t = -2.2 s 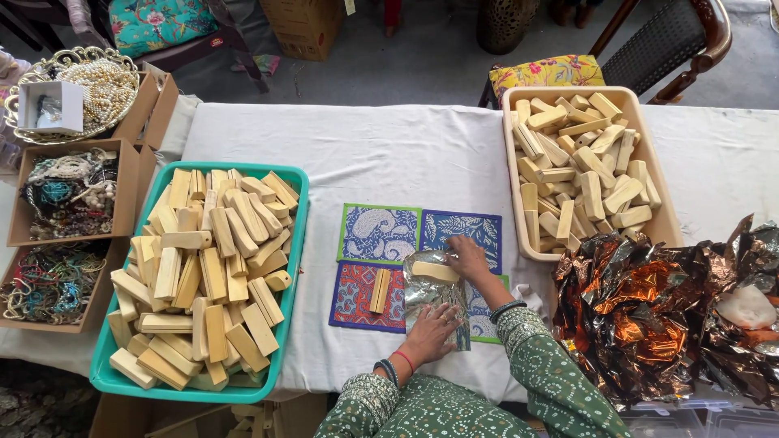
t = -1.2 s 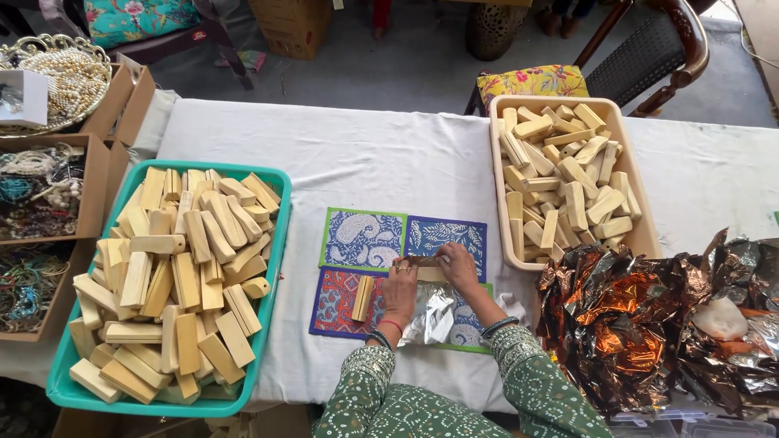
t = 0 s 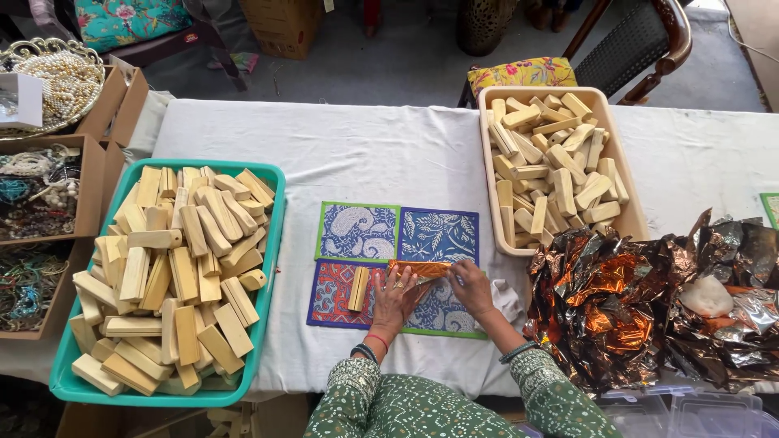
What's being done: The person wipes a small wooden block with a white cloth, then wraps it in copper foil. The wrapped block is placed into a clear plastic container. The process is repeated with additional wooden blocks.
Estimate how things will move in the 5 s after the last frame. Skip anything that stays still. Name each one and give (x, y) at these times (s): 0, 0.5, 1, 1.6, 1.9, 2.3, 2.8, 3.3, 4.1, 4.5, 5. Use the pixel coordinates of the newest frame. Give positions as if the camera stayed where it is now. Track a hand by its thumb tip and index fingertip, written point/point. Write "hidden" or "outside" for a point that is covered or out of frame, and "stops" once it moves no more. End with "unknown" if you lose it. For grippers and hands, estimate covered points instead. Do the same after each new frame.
copper foil sheet: (424, 275) (410, 279) (408, 288) (408, 284) (407, 282) (408, 281) (411, 267) (411, 253) (409, 260) stops
left hand: (416, 297)/(416, 273) (416, 299)/(417, 275) (436, 341)/(433, 319) (441, 344)/(439, 322) (441, 344)/(438, 320) (441, 346)/(438, 317) (441, 336)/(438, 310) (419, 270)/(418, 256) (423, 283)/(416, 260) (425, 291)/(420, 270) (427, 289)/(420, 266)
right hand: (448, 272)/(449, 268) (422, 272)/(423, 261) (420, 272)/(424, 262) (421, 271)/(422, 258) (421, 269)/(422, 255) (423, 270)/(424, 257) (424, 253)/(426, 243) (424, 255)/(425, 243) (426, 263)/(424, 246) (425, 268)/(421, 251) (427, 261)/(424, 246)

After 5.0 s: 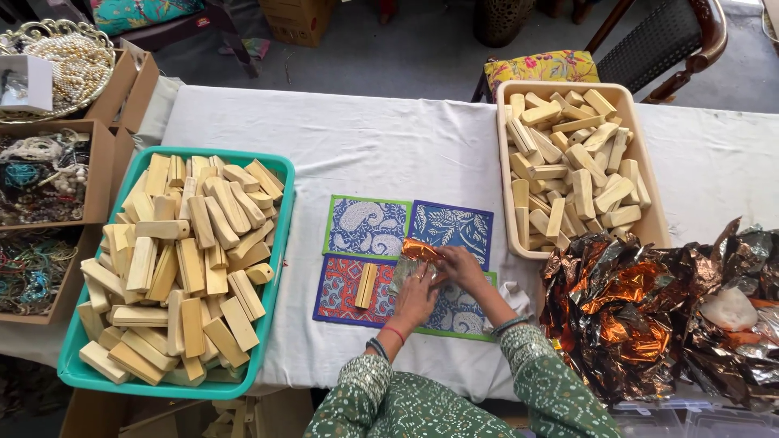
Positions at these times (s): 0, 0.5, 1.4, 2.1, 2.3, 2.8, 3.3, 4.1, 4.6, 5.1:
left hand: (437, 291)/(432, 268) (431, 274)/(423, 255) (409, 250)/(401, 238) (444, 308)/(435, 282) (437, 292)/(427, 270) (418, 263)/(411, 252) (442, 298)/(440, 278) (445, 336)/(444, 311) (445, 345)/(446, 315) (442, 348)/(447, 317)
right hand: (439, 263)/(435, 248) (434, 258)/(437, 244) (435, 261)/(436, 244) (435, 266)/(436, 247) (436, 266)/(436, 247) (433, 262)/(435, 244) (433, 263)/(436, 249) (427, 267)/(425, 248) (426, 273)/(426, 259) (425, 278)/(430, 261)

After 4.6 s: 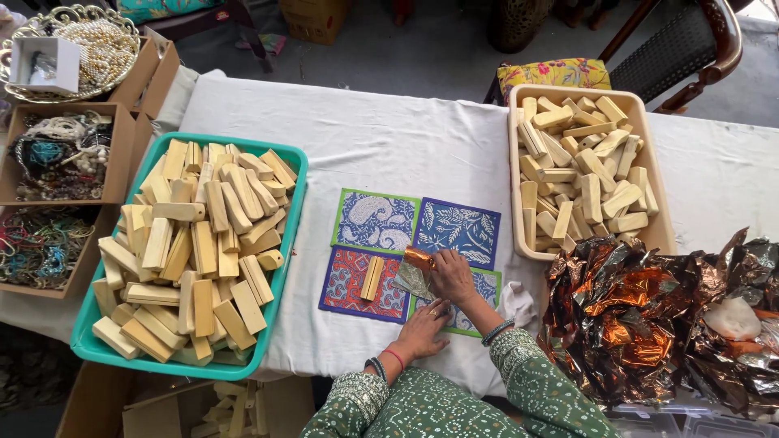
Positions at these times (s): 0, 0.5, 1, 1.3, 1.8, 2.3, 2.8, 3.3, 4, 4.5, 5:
copper foil sheet: (417, 269) (418, 272) (423, 275) (421, 276) (418, 285) (426, 292) (431, 295) (426, 299) (346, 267) (346, 268) (342, 274)
left hand: (448, 343)/(450, 313) (445, 345)/(451, 315) (445, 346)/(451, 317) (443, 348)/(452, 318) (432, 318)/(431, 306) (409, 299)/(416, 291) (418, 302)/(420, 271) (411, 308)/(407, 293) (332, 277)/(325, 276) (331, 278)/(304, 280) (344, 294)/(325, 283)
right hand: (432, 271)/(432, 257) (431, 275)/(436, 259) (439, 277)/(448, 269) (438, 283)/(439, 264) (436, 298)/(435, 282) (441, 312)/(441, 292) (442, 303)/(451, 291) (440, 307)/(445, 296) (396, 271)/(400, 263) (396, 282)/(398, 272) (388, 301)/(367, 283)

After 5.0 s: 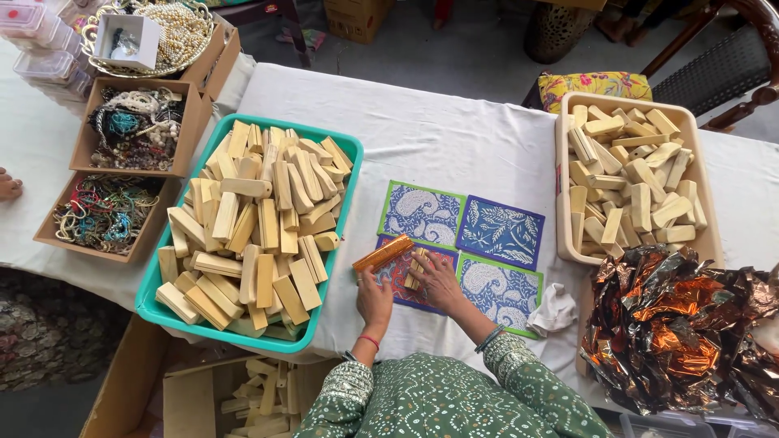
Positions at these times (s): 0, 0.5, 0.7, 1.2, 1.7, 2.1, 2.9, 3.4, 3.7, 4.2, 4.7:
grooved wooden block: (416, 269) (465, 273) (480, 275) (499, 282) stops
copper foil sheet: hidden hidden hidden hidden hidden (690, 341) (602, 305) (518, 295) (504, 287) (486, 273) (454, 288)
left hand: (384, 277)/(367, 265) (409, 296)/(409, 288) (422, 298)/(420, 292) (442, 303)/(441, 297) (452, 302)/(450, 297) (449, 300)/(448, 296) (502, 295)/(501, 282) (502, 282)/(512, 279) (479, 265)/(481, 260) (457, 252)/(459, 254) (431, 286)/(433, 285)
right hand: (426, 288)/(407, 268) (466, 287)/(465, 273) (487, 286)/(480, 273) (693, 328)/(697, 325) (695, 345)/(710, 337) (714, 345)/(733, 333) (620, 314)/(618, 307) (512, 297)/(502, 289) (558, 293)/(540, 278) (503, 280)/(503, 281) (490, 291)/(487, 297)

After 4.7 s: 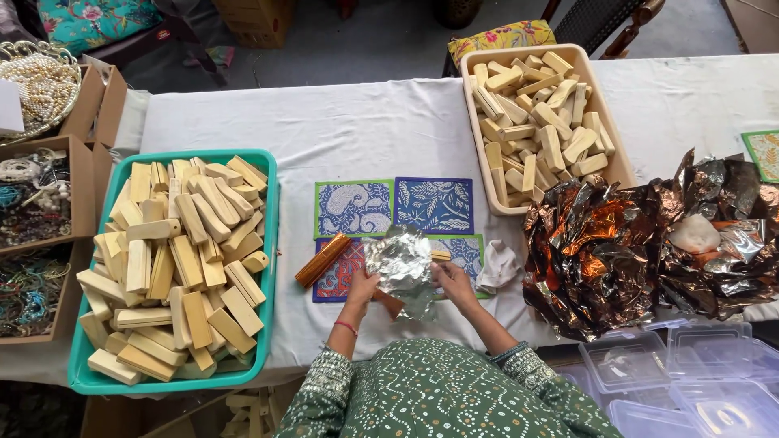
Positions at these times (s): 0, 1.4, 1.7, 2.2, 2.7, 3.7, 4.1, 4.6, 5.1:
grooved wooden block: (438, 255) (418, 249) (413, 234) (410, 233) (406, 235) (406, 233) (409, 241) hidden hidden
copper foil sheet: (400, 270) (417, 269) (414, 263) (414, 255) (410, 259) (408, 262) (408, 264) (416, 273) (416, 272)
left hand: (380, 274)/(381, 273) (405, 261)/(398, 259) (403, 260)/(400, 259) (422, 271)/(425, 258) (420, 299)/(424, 281) (433, 311)/(437, 284) (431, 309)/(439, 284) (397, 240)/(409, 214) (395, 255)/(399, 251)
right hand: (433, 264)/(433, 270) (433, 250)/(431, 244) (426, 241)/(422, 226) (422, 243)/(419, 232) (417, 243)/(412, 231) (418, 222)/(416, 218) (423, 251)/(419, 241) (431, 251)/(420, 241) (445, 253)/(434, 235)

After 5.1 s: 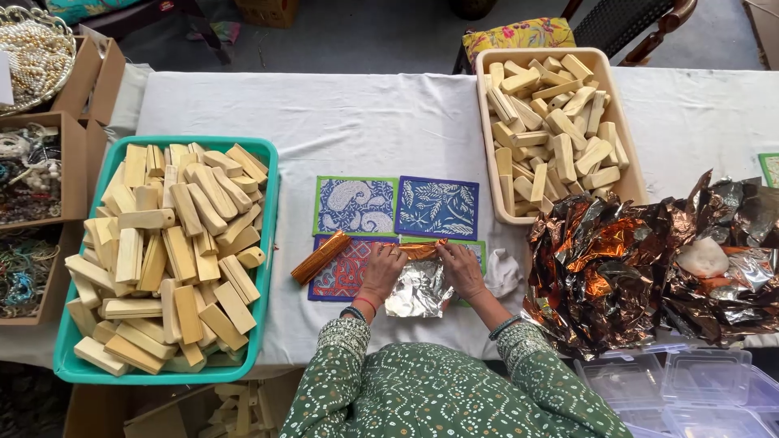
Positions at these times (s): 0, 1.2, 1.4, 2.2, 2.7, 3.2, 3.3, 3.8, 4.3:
copper foil sheet: (417, 280) (420, 271) (416, 266) (422, 272) (424, 275) (424, 264) (426, 266) (424, 270) (416, 267)
left hand: (398, 261)/(402, 257) (398, 273)/(399, 258) (397, 276)/(397, 263) (410, 250)/(410, 235) (403, 253)/(406, 240) (404, 253)/(405, 241) (402, 254)/(404, 244) (399, 252)/(402, 239) (400, 264)/(381, 232)
right hand: (448, 263)/(439, 244) (440, 235)/(440, 227) (428, 245)/(428, 241) (428, 257)/(428, 241) (436, 258)/(435, 242) (465, 247)/(461, 231) (446, 242)/(444, 230) (423, 252)/(420, 239) (423, 261)/(422, 249)

